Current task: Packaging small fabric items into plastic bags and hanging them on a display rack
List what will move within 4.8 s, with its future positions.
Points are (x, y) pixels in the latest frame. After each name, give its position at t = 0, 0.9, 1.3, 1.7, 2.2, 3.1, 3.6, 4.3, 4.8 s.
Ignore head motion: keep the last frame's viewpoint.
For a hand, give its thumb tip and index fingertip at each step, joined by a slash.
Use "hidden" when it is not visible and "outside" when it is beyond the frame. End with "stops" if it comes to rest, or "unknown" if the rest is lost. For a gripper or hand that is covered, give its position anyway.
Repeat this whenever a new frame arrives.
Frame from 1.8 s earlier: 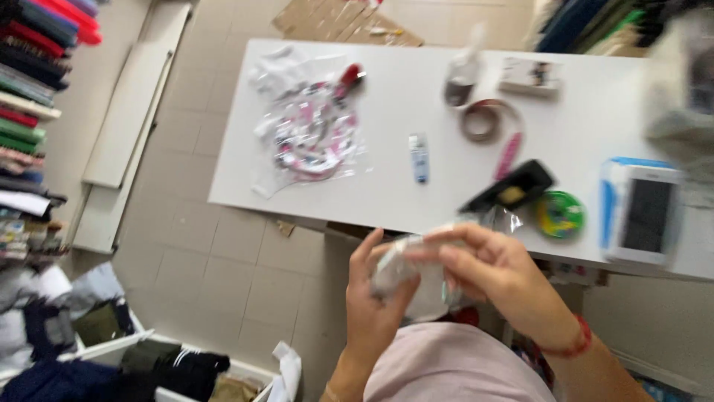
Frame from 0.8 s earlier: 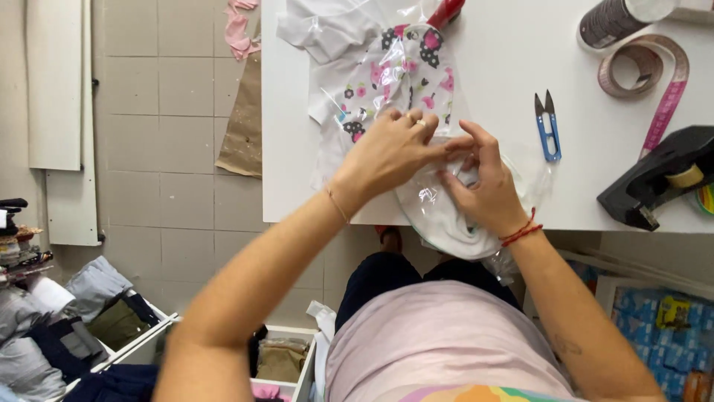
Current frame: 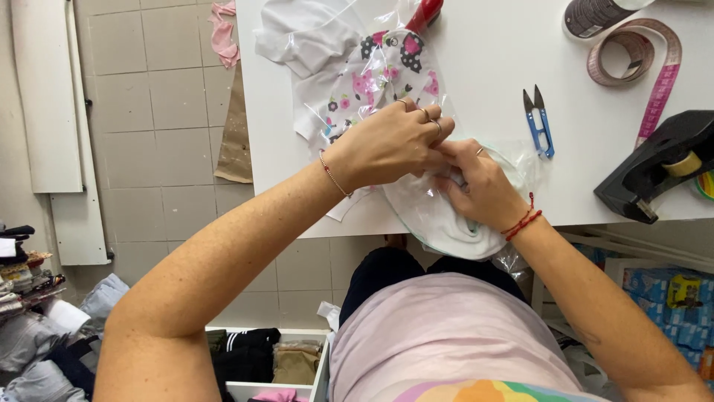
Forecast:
mint green and white bib in clear plastic bag: (452, 210) (458, 199) (460, 196) (454, 192) (460, 189) (498, 178) (510, 163) (513, 164) (516, 169)
left hand: (418, 177)/(428, 165) (420, 179)/(412, 168) (407, 163)/(407, 163) (419, 166)/(416, 161) (419, 177)/(411, 171) (428, 172)/(421, 168) (388, 122)/(451, 107) (451, 194)/(443, 199) (445, 204)/(443, 209)
right hand: (434, 181)/(437, 143) (431, 184)/(430, 125) (436, 179)/(429, 128) (428, 180)/(433, 152) (437, 191)/(437, 181) (437, 186)/(442, 187) (451, 199)/(458, 199) (465, 188)/(466, 176) (474, 193)/(468, 194)

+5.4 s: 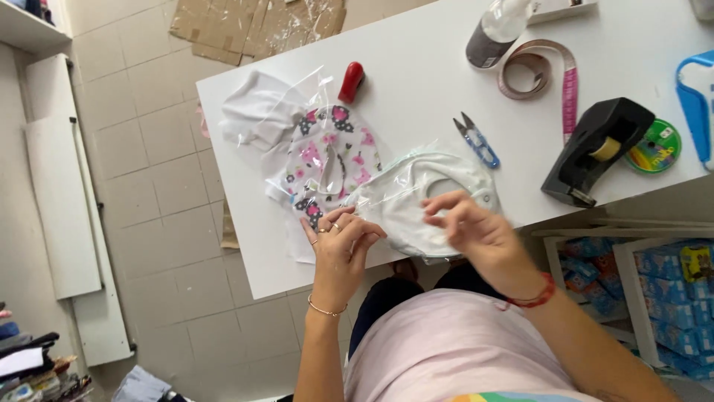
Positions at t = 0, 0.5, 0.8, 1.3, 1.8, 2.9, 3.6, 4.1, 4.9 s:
mint green and white bib in clear plastic bag: (422, 204) (424, 207) (425, 204) (424, 204) (420, 202) (412, 203) (408, 206) stops
left hand: (379, 233)/(383, 239) (368, 226)/(357, 207) (358, 217)/(353, 218) (359, 232)/(349, 220) (358, 215)/(345, 223) (311, 207)/(302, 197) (314, 214)/(304, 197) (314, 219)/(298, 200) (312, 225)/(307, 192)
right hand: (443, 232)/(447, 239) (401, 229)/(415, 170) (381, 228)/(385, 175) (363, 201)/(382, 150) (364, 206)/(371, 156) (313, 215)/(310, 148) (316, 216)/(302, 155) (311, 224)/(297, 167) (382, 235)/(374, 210)

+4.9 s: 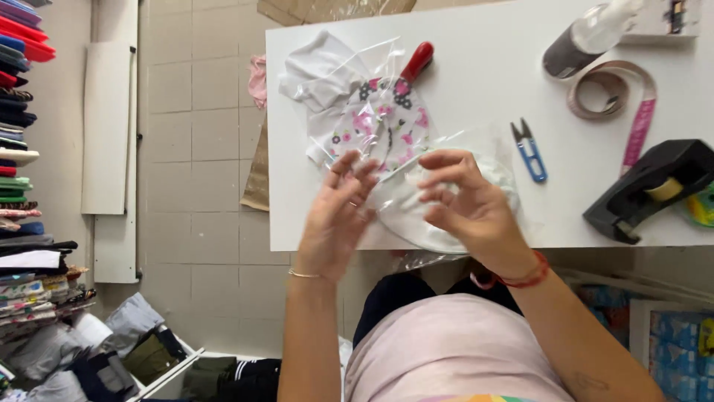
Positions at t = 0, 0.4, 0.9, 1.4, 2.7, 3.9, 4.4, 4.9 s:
mint green and white bib in clear plastic bag: (437, 201) (437, 201) (437, 201) (455, 201) outside hidden hidden hidden
left hand: (356, 185)/(357, 154) (544, 259)/(537, 207) (688, 330)/(691, 321) (514, 239)/(536, 222) outside unknown
right hand: (424, 211)/(421, 185) (576, 271)/(576, 265) outside (675, 243)/(690, 243) outside unknown

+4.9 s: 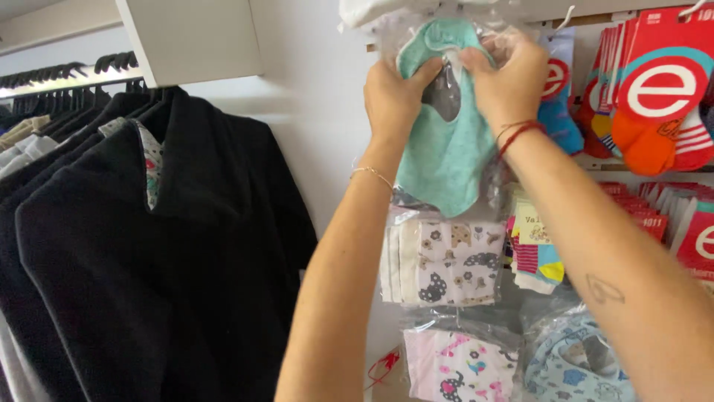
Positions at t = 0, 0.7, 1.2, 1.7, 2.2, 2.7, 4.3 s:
mint green and white bib in clear plastic bag: (446, 121) (454, 161) hidden hidden hidden hidden hidden
left hand: (437, 68)/(410, 77) (438, 232)/(419, 168) outside unknown
right hand: (463, 55)/(481, 60) (446, 233)/(462, 158) outside unknown

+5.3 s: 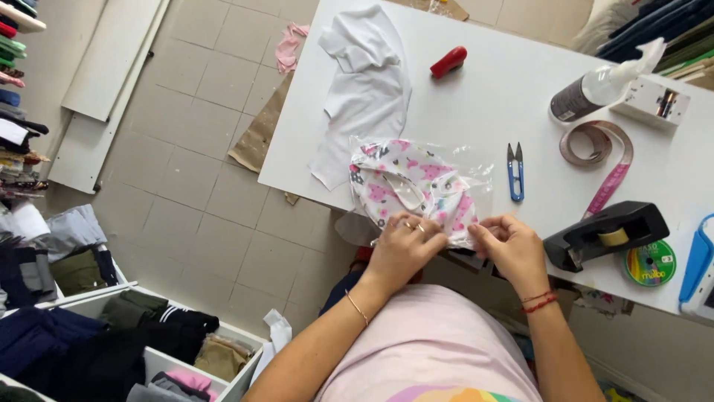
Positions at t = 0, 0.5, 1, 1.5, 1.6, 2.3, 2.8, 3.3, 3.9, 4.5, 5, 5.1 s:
pink patterned bib in clear plastic bag: (415, 190) (393, 181) (406, 178) (410, 183) (410, 184) (406, 187) (415, 180) (420, 182) (410, 188) (403, 183) (407, 190) (411, 189)
left hand: (442, 237)/(443, 239) (418, 229)/(410, 239) (445, 242)/(453, 225) (355, 170)/(338, 160) (360, 173)/(347, 168) (351, 198)/(341, 167) (434, 218)/(435, 217) (459, 205)/(459, 206) (481, 194)/(484, 187) (478, 164)/(482, 166) (457, 175)/(460, 173) (418, 180)/(421, 175)
right hand: (472, 228)/(479, 228) (468, 213)/(471, 206) (460, 223)/(477, 208) (470, 216)/(482, 202) (471, 216)/(484, 201) (475, 206)/(482, 206) (458, 232)/(462, 223) (458, 236)/(460, 227) (462, 237)/(465, 236) (461, 238)/(463, 236) (460, 237)/(459, 233) (461, 239)/(459, 231)

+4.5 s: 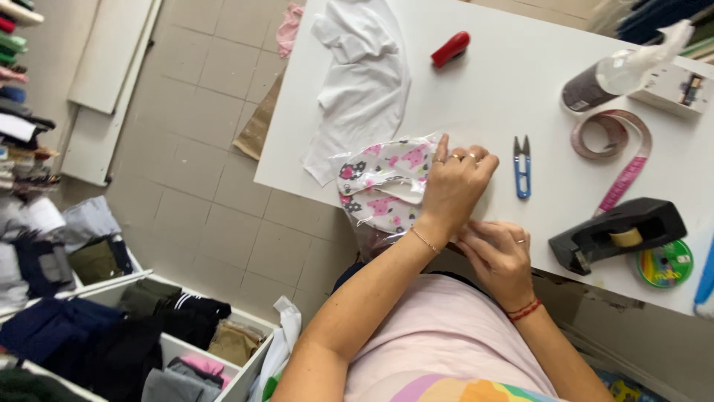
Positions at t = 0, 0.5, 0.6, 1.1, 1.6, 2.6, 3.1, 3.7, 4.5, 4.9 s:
pink patterned bib in clear plastic bag: (402, 184) (404, 191) (409, 190) (411, 189) (409, 195) (414, 186) (428, 201) (422, 185) stops
left hand: (480, 165)/(484, 167) (457, 177)/(459, 175) (415, 183)/(418, 178) (364, 225)/(349, 219) (357, 224)/(352, 224) (352, 210)/(354, 186) (367, 196)/(349, 202) (334, 217)/(353, 213) (464, 222)/(476, 198) (460, 232)/(488, 200)
right hand: (460, 242)/(462, 241) (459, 242)/(459, 238) (460, 243)/(458, 236) (474, 197)/(493, 174) (474, 194)/(484, 192) (488, 189)/(495, 185) (496, 191)/(504, 186) (508, 210)/(492, 212) (480, 190)/(484, 186) (483, 183)/(496, 167)

